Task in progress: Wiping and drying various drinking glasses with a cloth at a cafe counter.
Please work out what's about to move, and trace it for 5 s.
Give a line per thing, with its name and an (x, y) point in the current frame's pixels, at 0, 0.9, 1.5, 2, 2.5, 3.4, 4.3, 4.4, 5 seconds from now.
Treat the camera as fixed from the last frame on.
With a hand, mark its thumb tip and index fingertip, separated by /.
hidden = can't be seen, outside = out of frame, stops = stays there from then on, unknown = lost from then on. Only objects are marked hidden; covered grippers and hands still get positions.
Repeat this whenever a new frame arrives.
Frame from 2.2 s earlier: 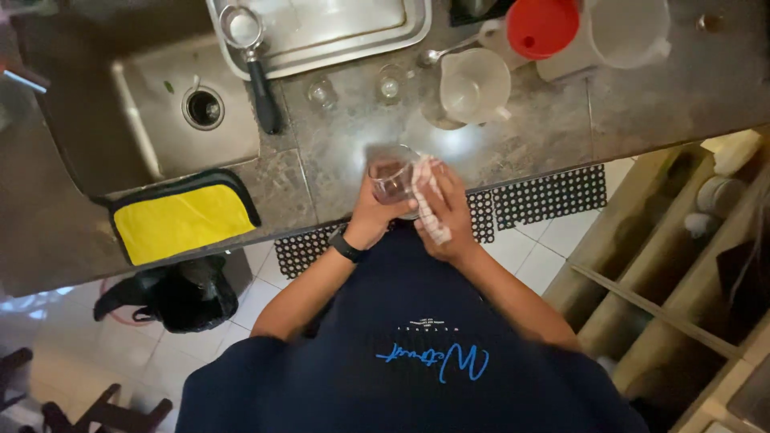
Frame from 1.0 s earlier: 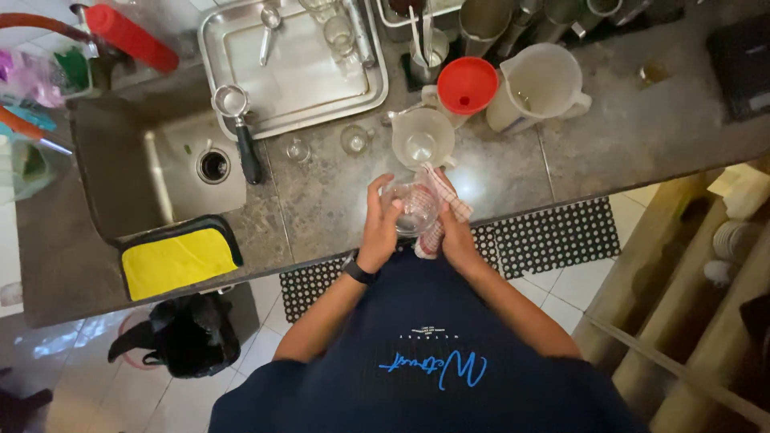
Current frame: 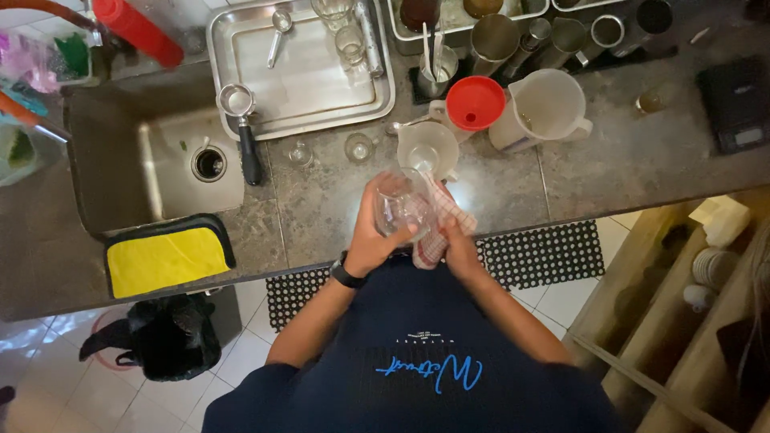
large clear drinking glass: (403, 206) (424, 214) (402, 204) (377, 202) (391, 207) (385, 217) (411, 209) (412, 209) (396, 212)
red and white checked cloth: (440, 221) (452, 224) (438, 223) (428, 217) (428, 205) (432, 225) (442, 212) (443, 213) (423, 226)
left hand: (419, 227)/(388, 173) (442, 238)/(415, 179) (422, 220)/(380, 174) (401, 214)/(352, 178) (419, 229)/(365, 179) (404, 234)/(372, 188) (433, 229)/(391, 176) (435, 235)/(398, 175) (420, 241)/(382, 186)
right hand: (438, 190)/(424, 196) (461, 210)/(439, 207) (439, 195)/(434, 205) (437, 208)/(431, 215) (437, 198)/(423, 210) (443, 203)/(429, 197) (437, 189)/(431, 202) (448, 189)/(438, 200) (444, 196)/(420, 202)

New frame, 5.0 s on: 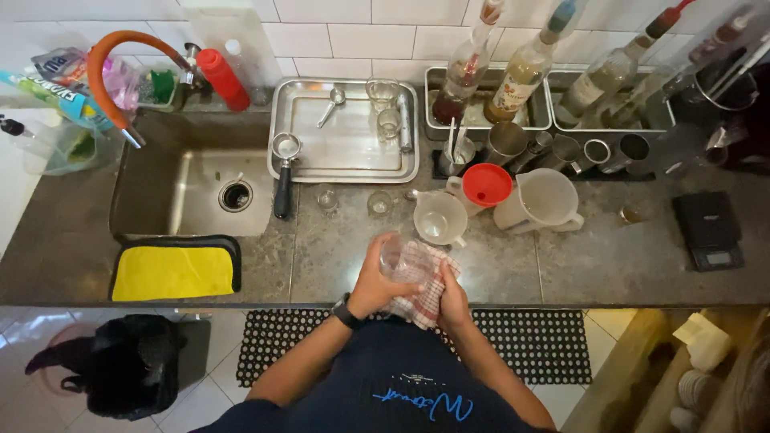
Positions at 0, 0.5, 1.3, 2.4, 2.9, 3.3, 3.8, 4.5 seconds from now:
large clear drinking glass: (407, 262) (407, 262) (408, 262) (405, 265) (419, 265) (409, 265) (385, 257) (340, 253)
red and white checked cloth: (425, 286) (430, 279) (419, 296) (437, 267) (445, 279) (446, 275) (412, 264) (367, 277)
left hand: (424, 292)/(398, 238) (422, 283)/(395, 237) (426, 291)/(398, 236) (419, 265)/(409, 251) (433, 288)/(414, 239) (416, 266)/(410, 250) (374, 242)/(384, 242) (348, 257)/(335, 234)
right hand: (448, 261)/(425, 264) (429, 256)/(430, 267) (444, 263)/(425, 268) (429, 277)/(428, 245) (448, 263)/(451, 258) (435, 282)/(436, 249) (399, 285)/(402, 246) (367, 257)/(366, 253)

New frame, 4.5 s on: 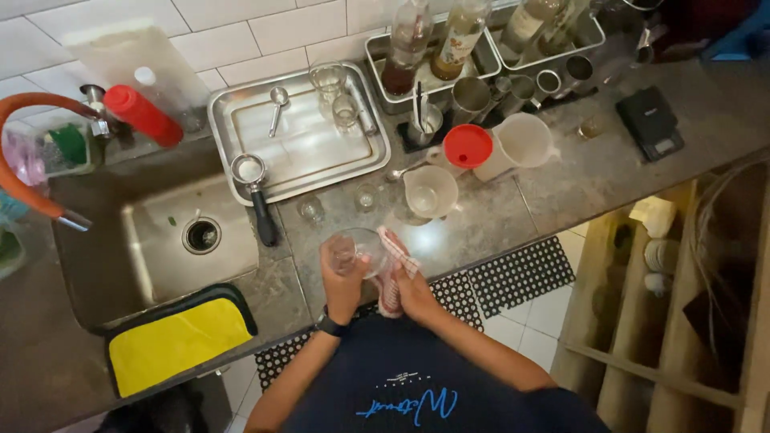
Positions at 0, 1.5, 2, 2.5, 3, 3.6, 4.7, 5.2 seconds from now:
large clear drinking glass: (356, 253) (339, 256) (376, 262) (375, 257) (371, 249) (387, 244) (282, 137) (298, 107)
red and white checked cloth: (393, 267) (359, 266) (401, 272) (400, 249) (398, 243) (418, 266) (410, 255) (410, 257)
left hand: (369, 254)/(341, 236) (338, 240)/(333, 238) (386, 265)/(362, 241) (370, 251)/(349, 234) (389, 250)/(354, 229) (408, 264)/(378, 215) (298, 157)/(266, 113) (310, 125)/(286, 86)
right hand: (389, 248)/(381, 244) (344, 293)/(342, 254) (403, 239)/(401, 245) (387, 239)/(385, 221) (395, 243)/(385, 218) (412, 232)/(416, 243) (416, 234)/(406, 241) (417, 238)/(405, 248)

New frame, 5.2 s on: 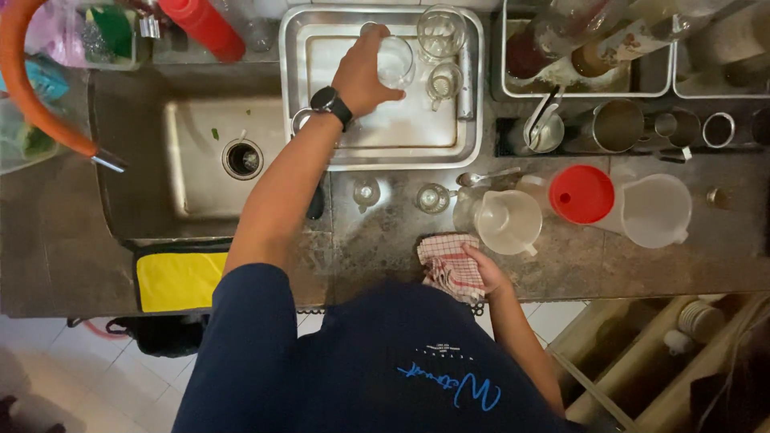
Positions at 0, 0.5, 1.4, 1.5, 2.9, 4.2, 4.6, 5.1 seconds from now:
large clear drinking glass: (392, 64) (389, 57) (388, 58) (388, 58) (379, 44) (401, 75) stops
red and white checked cloth: (451, 265) (450, 266) (451, 265) (451, 266) (448, 265) (437, 259) (434, 259) (419, 313)
small clear shot glass: (366, 192) (366, 192) (366, 192) (366, 192) (366, 192) hidden (398, 256) (392, 274)
metal measuring scoop: (368, 29) (365, 34) (360, 42) (350, 43) (308, 64) stops
left hand: (399, 95)/(387, 33) (401, 84)/(384, 24) (345, 61)/(348, 45) (336, 61)/(336, 46) (382, 75)/outside (368, 213)/(370, 179) (401, 272)/(402, 242) (409, 295)/(398, 251)
right hand: (466, 248)/(449, 253) (463, 248)/(447, 257) (465, 248)/(450, 257) (465, 248)/(451, 257) (461, 248)/(445, 255) (448, 245)/(439, 248) (447, 251)/(447, 249) (409, 318)/(409, 292)

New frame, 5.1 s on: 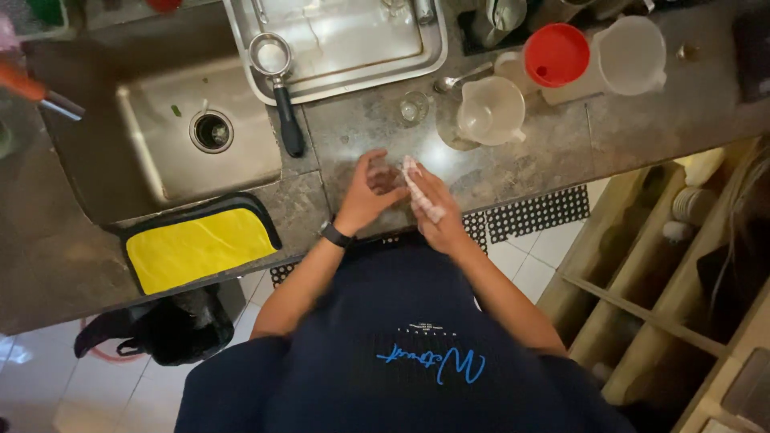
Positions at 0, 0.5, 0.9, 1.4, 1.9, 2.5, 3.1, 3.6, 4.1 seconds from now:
red and white checked cloth: (420, 192) (430, 199) (442, 191) (498, 192) (499, 185) (490, 176) (462, 184) (457, 185) (438, 183)
small clear shot glass: (386, 179) (402, 183) (408, 176) (445, 168) (459, 161) (443, 148) (422, 147) (414, 149) (407, 154)
left hand: (408, 189)/(386, 155) (408, 184)/(406, 165) (432, 175)/(409, 157) (465, 173)/(454, 142) (493, 170)/(477, 133) (454, 144)/(446, 128) (453, 166)/(431, 126) (448, 167)/(421, 136) (442, 173)/(410, 139)
right hand: (411, 201)/(405, 173) (416, 206)/(425, 167) (427, 206)/(438, 162) (494, 178)/(472, 166) (506, 163)/(482, 179) (492, 154)/(475, 141) (462, 170)/(456, 153) (457, 160)/(451, 143) (463, 159)/(447, 154)

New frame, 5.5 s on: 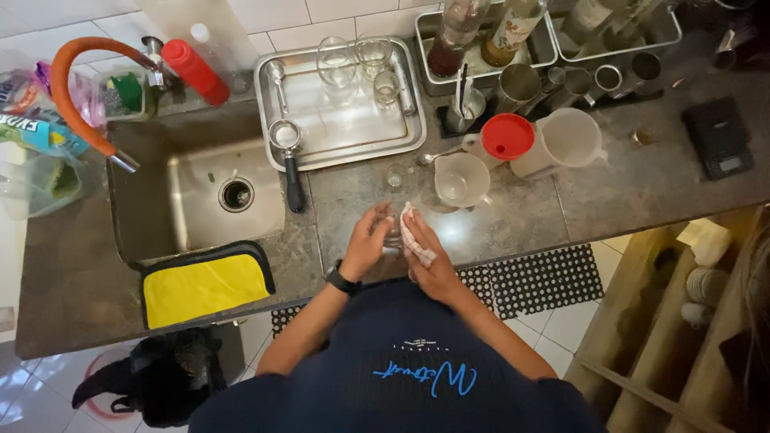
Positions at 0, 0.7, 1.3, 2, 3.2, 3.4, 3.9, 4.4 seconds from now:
red and white checked cloth: (414, 237) (427, 250) (423, 238) (426, 233) (426, 244) (420, 255) (432, 259) (433, 245)
small clear shot glass: (390, 233) (400, 231) (405, 239) (401, 225) (396, 243) (393, 236) (412, 244) (409, 240)
left hand: (394, 219)/(391, 204) (404, 244)/(392, 215) (402, 231)/(408, 239) (384, 215)/(395, 221) (387, 221)/(395, 239) (379, 220)/(386, 225) (415, 262)/(403, 229) (413, 258)/(409, 228)
right hand: (404, 251)/(404, 218) (436, 234)/(429, 232) (412, 250)/(414, 221) (419, 244)/(418, 209) (411, 253)/(409, 228) (404, 265)/(402, 242) (433, 229)/(434, 227) (421, 238)/(424, 211)

